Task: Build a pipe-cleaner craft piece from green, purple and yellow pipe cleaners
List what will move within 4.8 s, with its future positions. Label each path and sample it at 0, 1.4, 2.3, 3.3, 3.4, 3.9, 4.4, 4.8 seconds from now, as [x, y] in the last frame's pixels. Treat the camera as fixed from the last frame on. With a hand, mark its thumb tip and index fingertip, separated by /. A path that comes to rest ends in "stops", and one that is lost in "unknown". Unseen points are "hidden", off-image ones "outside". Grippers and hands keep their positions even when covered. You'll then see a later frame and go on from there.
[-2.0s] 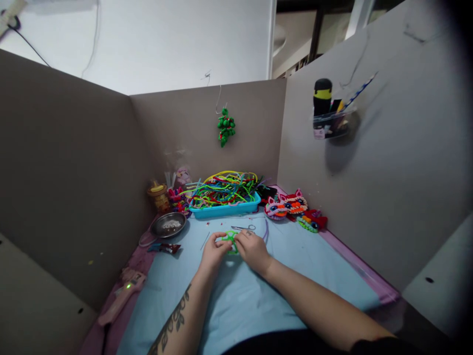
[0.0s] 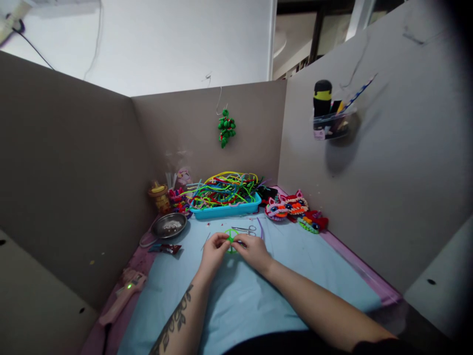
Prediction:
green pipe-cleaner frame: [231, 240] [230, 238] [228, 235] [234, 248] [234, 248] [229, 243] [220, 237] [227, 244]
purple pipe cleaner: [262, 232] [254, 227] [254, 227] [255, 226] [254, 226] [240, 235] [233, 233] [238, 233]
left hand: [231, 242]/[228, 238] [229, 241]/[229, 239] [227, 239]/[229, 231] [233, 244]/[234, 237] [232, 243]/[234, 237] [228, 239]/[226, 232] [216, 232]/[214, 225] [226, 237]/[223, 231]
right hand: [233, 244]/[231, 243] [233, 240]/[233, 244] [233, 241]/[232, 242] [237, 238]/[236, 240] [237, 238]/[236, 240] [239, 238]/[237, 229] [245, 237]/[240, 235] [250, 222]/[246, 221]

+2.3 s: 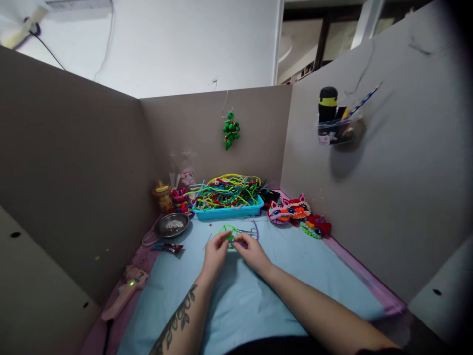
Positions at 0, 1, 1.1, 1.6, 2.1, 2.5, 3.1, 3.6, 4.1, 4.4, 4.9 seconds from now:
green pipe-cleaner frame: [231, 237] [236, 250] [236, 250] [231, 245] [222, 238] [229, 245] [236, 243] [231, 240] [226, 234] [226, 236] [232, 238]
purple pipe cleaner: [256, 230] [257, 229] [257, 229] [243, 237] [235, 235] [240, 235] [249, 240] [240, 239] [236, 230] [229, 242] [234, 259]
left hand: [229, 240]/[231, 232] [235, 246]/[237, 239] [234, 245]/[236, 239] [231, 241]/[228, 234] [219, 233]/[217, 226] [228, 239]/[226, 232] [236, 244]/[234, 238] [229, 238]/[227, 231] [224, 235]/[220, 229] [222, 235]/[218, 228] [232, 240]/[230, 232]
right hand: [235, 243]/[235, 244] [240, 240]/[239, 241] [239, 240]/[238, 242] [241, 240]/[239, 231] [247, 239]/[242, 237] [252, 225]/[248, 224] [243, 234]/[242, 232] [237, 242]/[237, 233] [231, 253]/[235, 252] [230, 286]/[225, 283] [239, 239]/[236, 238]

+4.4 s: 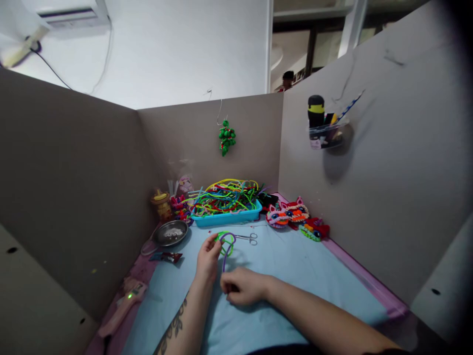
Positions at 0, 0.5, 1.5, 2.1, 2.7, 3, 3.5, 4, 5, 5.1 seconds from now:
green pipe-cleaner frame: [225, 243] [231, 244] [232, 247] [230, 242] [227, 242] [231, 243] [233, 245] stops
purple pipe cleaner: [228, 248] [234, 266] [229, 260] [231, 275] [210, 264] [221, 274] [228, 268] [236, 275] [252, 259] [253, 260]
left hand: [221, 241]/[217, 235] [231, 246]/[230, 238] [231, 246]/[228, 239] [227, 243]/[223, 237] [224, 243]/[220, 236] [231, 247]/[227, 238] [231, 246]/[231, 239] stops
right hand: [230, 295]/[226, 292] [238, 245]/[235, 244] [240, 246]/[236, 244] [225, 266]/[221, 268] [232, 270]/[221, 269] [238, 247]/[233, 244] [236, 246]/[235, 245] [236, 245]/[234, 244] [235, 247]/[232, 247] [235, 248]/[233, 248]

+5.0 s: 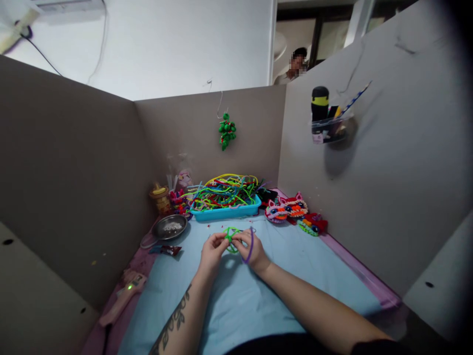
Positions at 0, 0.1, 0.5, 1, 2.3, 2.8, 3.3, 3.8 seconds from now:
green pipe-cleaner frame: [233, 240] [233, 240] [234, 241] [223, 235] [230, 240] [230, 242] [231, 242] [233, 238]
purple pipe cleaner: [250, 252] [251, 254] [252, 259] [235, 243] [232, 225] [238, 227] [236, 224] [247, 229]
left hand: [231, 241]/[227, 236] [231, 241]/[228, 236] [231, 242]/[228, 237] [220, 235]/[215, 233] [230, 241]/[224, 234] [231, 242]/[222, 236] [229, 242]/[225, 234] [229, 241]/[226, 231]
right hand: [234, 240]/[231, 241] [233, 241]/[231, 242] [233, 242]/[233, 245] [237, 253]/[228, 254] [233, 242]/[232, 244] [233, 246]/[233, 249] [236, 240]/[231, 237] [275, 221]/[273, 201]

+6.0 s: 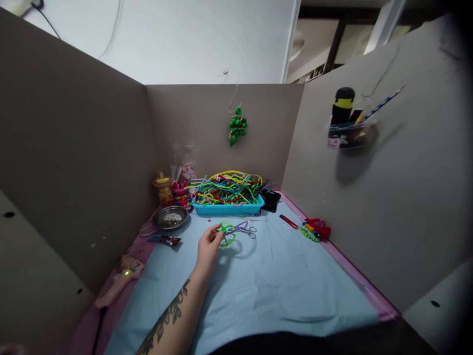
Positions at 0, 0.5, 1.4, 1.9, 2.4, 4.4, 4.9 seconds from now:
purple pipe cleaner: [238, 227] [240, 227] [242, 220] [251, 220] [249, 222] hidden hidden
round metal bowl: [171, 218] [171, 218] [171, 218] [171, 218] [171, 218] [155, 224] [155, 223]
left hand: [224, 232]/[221, 226] [225, 232]/[222, 227] [229, 234]/[226, 228] [232, 236]/[229, 230] [235, 238]/[230, 233] unknown

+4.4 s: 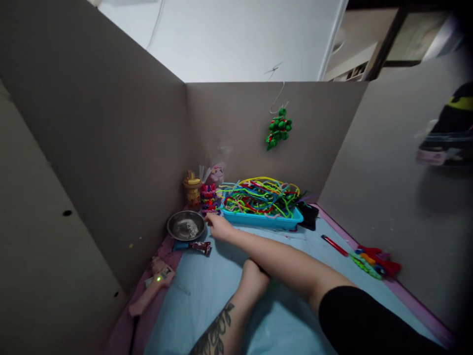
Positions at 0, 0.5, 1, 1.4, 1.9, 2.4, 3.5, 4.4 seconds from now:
green pipe-cleaner frame: hidden hidden hidden [258, 246] [267, 247] [266, 246] [271, 249] [275, 254]
purple pipe cleaner: hidden hidden hidden [266, 237] [277, 231] [265, 233] [273, 241] [298, 256]
right hand: [211, 228]/[203, 220] [209, 210]/[206, 204] [220, 198]/[215, 197] [252, 212]/[248, 211] [276, 249]/[271, 244] [276, 250]/[270, 249] [281, 245]/[279, 246] [283, 247]/[282, 245]

